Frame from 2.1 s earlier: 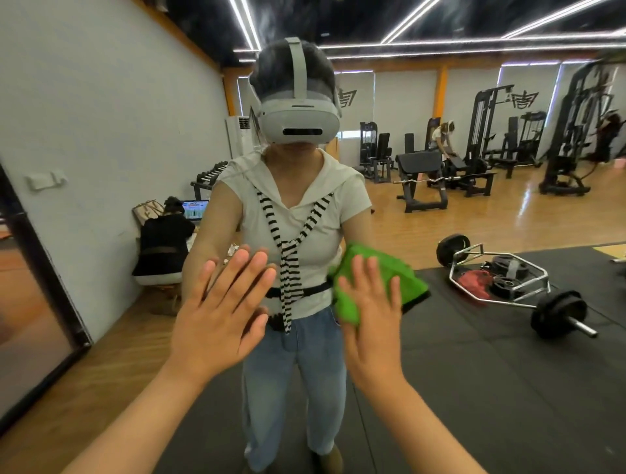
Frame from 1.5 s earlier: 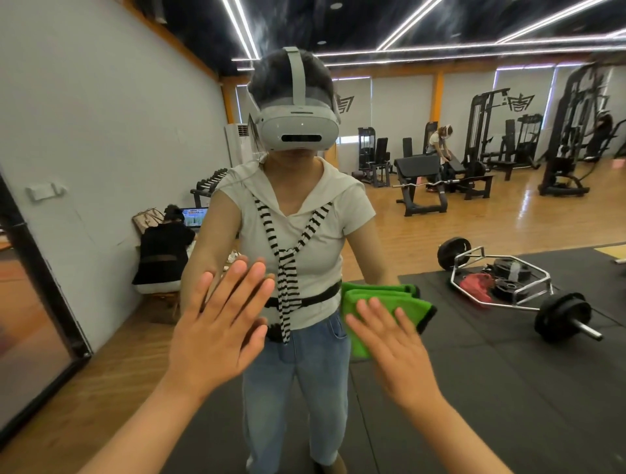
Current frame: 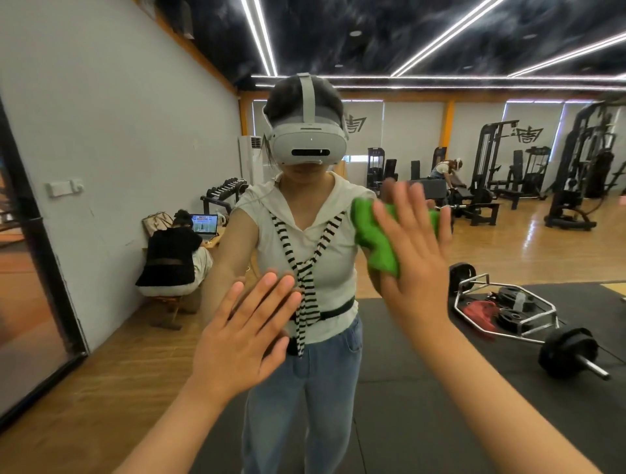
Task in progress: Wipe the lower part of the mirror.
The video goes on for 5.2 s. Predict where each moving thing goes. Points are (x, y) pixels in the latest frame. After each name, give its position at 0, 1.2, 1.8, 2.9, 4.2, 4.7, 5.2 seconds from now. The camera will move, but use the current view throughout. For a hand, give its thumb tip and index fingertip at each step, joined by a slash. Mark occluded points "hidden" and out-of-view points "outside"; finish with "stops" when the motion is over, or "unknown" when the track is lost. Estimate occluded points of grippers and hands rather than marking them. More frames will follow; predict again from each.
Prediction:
green cleaning cloth with black trim: (391, 233) (264, 207) (290, 260) (267, 327) (273, 292) (247, 275) (223, 323)
left hand: (286, 325)/(298, 284) (155, 263)/(143, 206) (153, 264)/(144, 209) (157, 264)/(142, 208) (157, 265)/(142, 210) (98, 308)/(103, 264) (79, 309)/(77, 264)
right hand: (380, 242)/(386, 192) (262, 233)/(267, 168) (291, 280)/(298, 223) (248, 347)/(272, 296) (264, 313)/(282, 261) (237, 296)/(247, 243) (227, 347)/(214, 290)

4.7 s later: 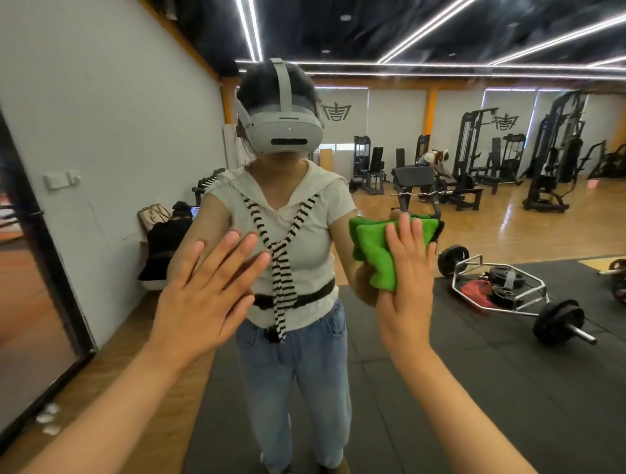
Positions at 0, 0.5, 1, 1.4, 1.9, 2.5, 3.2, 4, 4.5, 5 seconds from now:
green cleaning cloth with black trim: (393, 248) (366, 294) (344, 293) (303, 324) (330, 286) (318, 237) (329, 174) (298, 135) (286, 95) (218, 187)
left hand: (251, 285)/(264, 242) (233, 287)/(237, 243) (232, 287)/(237, 245) (231, 288)/(237, 244) (232, 288)/(238, 244) (232, 287)/(237, 243) (180, 275)/(172, 224) (181, 281)/(174, 231) (181, 282)/(176, 233) (129, 264)/(116, 208)
right hand: (383, 267)/(392, 219) (366, 315)/(359, 263) (348, 315)/(338, 262) (310, 340)/(289, 303) (328, 304)/(316, 258) (299, 263)/(311, 211) (328, 195)/(336, 146) (299, 164)/(307, 103) (280, 129)/(299, 65) (208, 220)/(210, 167)

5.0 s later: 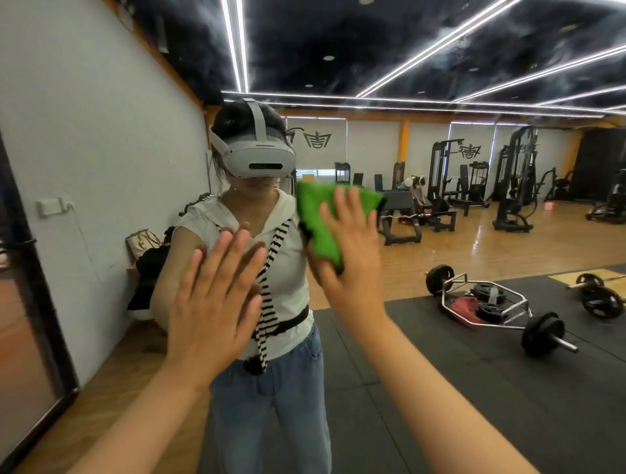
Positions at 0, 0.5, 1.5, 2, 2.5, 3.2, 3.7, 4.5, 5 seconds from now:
green cleaning cloth with black trim: (334, 217) (319, 249) (346, 271) (309, 322) (309, 334) (317, 344) (338, 378) (332, 430) (290, 382)
left hand: (255, 286)/(254, 237) (230, 289)/(230, 243) (229, 290)/(219, 241) (228, 287)/(216, 241) (229, 290)/(215, 242) (221, 397)/(227, 353) (219, 392)/(224, 355) stops
right hand: (323, 245)/(327, 200) (286, 262)/(309, 214) (321, 281)/(351, 241) (284, 334)/(290, 292) (288, 356)/(286, 313) (289, 360)/(302, 316) (311, 396)/(324, 353) (308, 446)/(327, 404) (261, 402)/(276, 357)

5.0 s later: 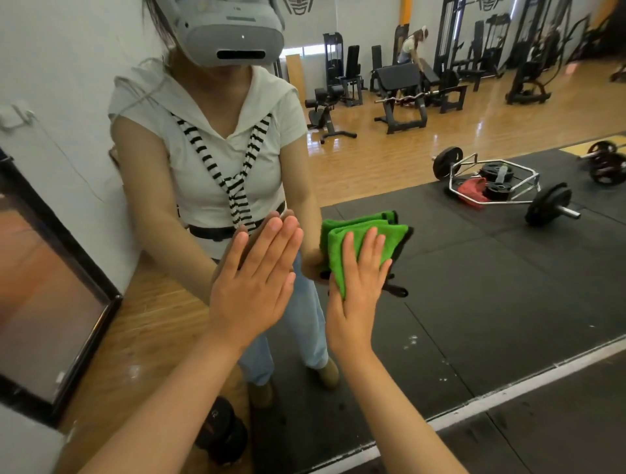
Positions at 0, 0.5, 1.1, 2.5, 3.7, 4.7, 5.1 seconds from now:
green cleaning cloth with black trim: (364, 249) (312, 231) (303, 171) outside (152, 118) (202, 153) (206, 221)
left hand: (291, 265)/(296, 225) (217, 225)/(204, 167) (218, 225)/(204, 170) (222, 223)/(206, 165) (75, 188)/(24, 111) (159, 166)/(130, 101) (193, 244)/(162, 194)
right hand: (334, 272)/(347, 225) (286, 258)/(292, 202) (286, 190)/(288, 137) outside (169, 206)/(120, 90) (174, 171)/(152, 117) (212, 243)/(191, 197)

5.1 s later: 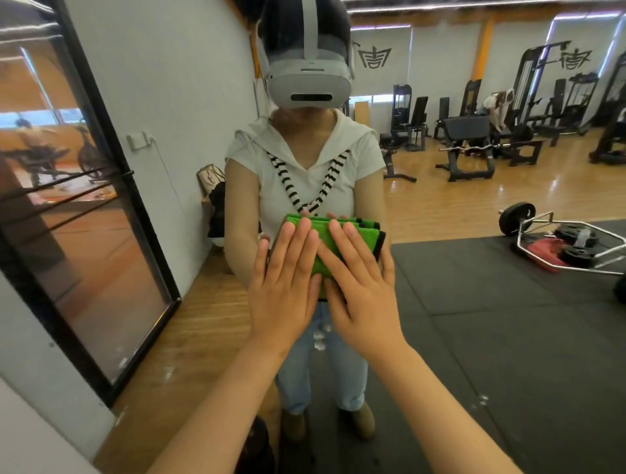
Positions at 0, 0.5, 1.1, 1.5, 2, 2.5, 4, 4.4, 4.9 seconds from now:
green cleaning cloth with black trim: (333, 249) (338, 251) (332, 334) (335, 323) (340, 340) (330, 353) (309, 353) stops
left hand: (317, 266)/(309, 225) (375, 274)/(362, 223) (341, 346)/(350, 319) (331, 337)/(350, 304) (330, 355)/(352, 320) (312, 370)/(333, 336) (323, 373)/(328, 332) (347, 360)/(326, 337) (323, 345)/(314, 348)
right hand: (332, 268)/(325, 229) (389, 242)/(399, 201) (422, 254)/(425, 217) (417, 255)/(423, 218) (415, 256)/(421, 221) stops

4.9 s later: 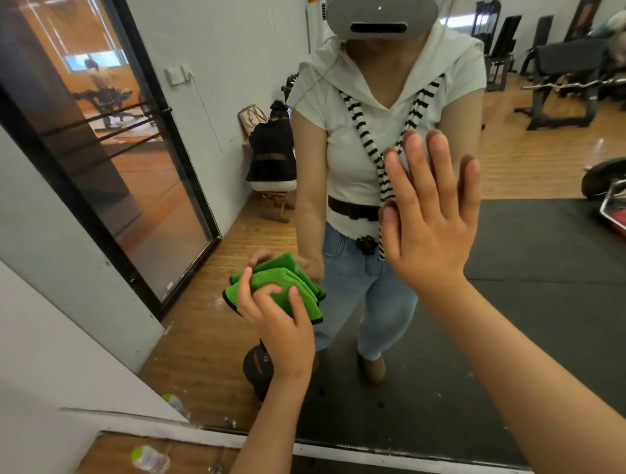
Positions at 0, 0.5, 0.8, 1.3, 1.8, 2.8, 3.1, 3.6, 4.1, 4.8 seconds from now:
green cleaning cloth with black trim: (274, 295) (284, 295) (284, 297) (291, 302) (296, 307) (320, 298) (313, 310) (310, 314) (318, 298) (319, 292)
left hand: (293, 286)/(284, 288) (297, 279)/(279, 285) (283, 273)/(280, 280) (284, 277)/(286, 291) (274, 282)/(279, 292) (296, 271)/(301, 284) (290, 283)/(295, 295) (285, 291)/(291, 302) (291, 272)/(296, 282) (292, 267)/(297, 280)

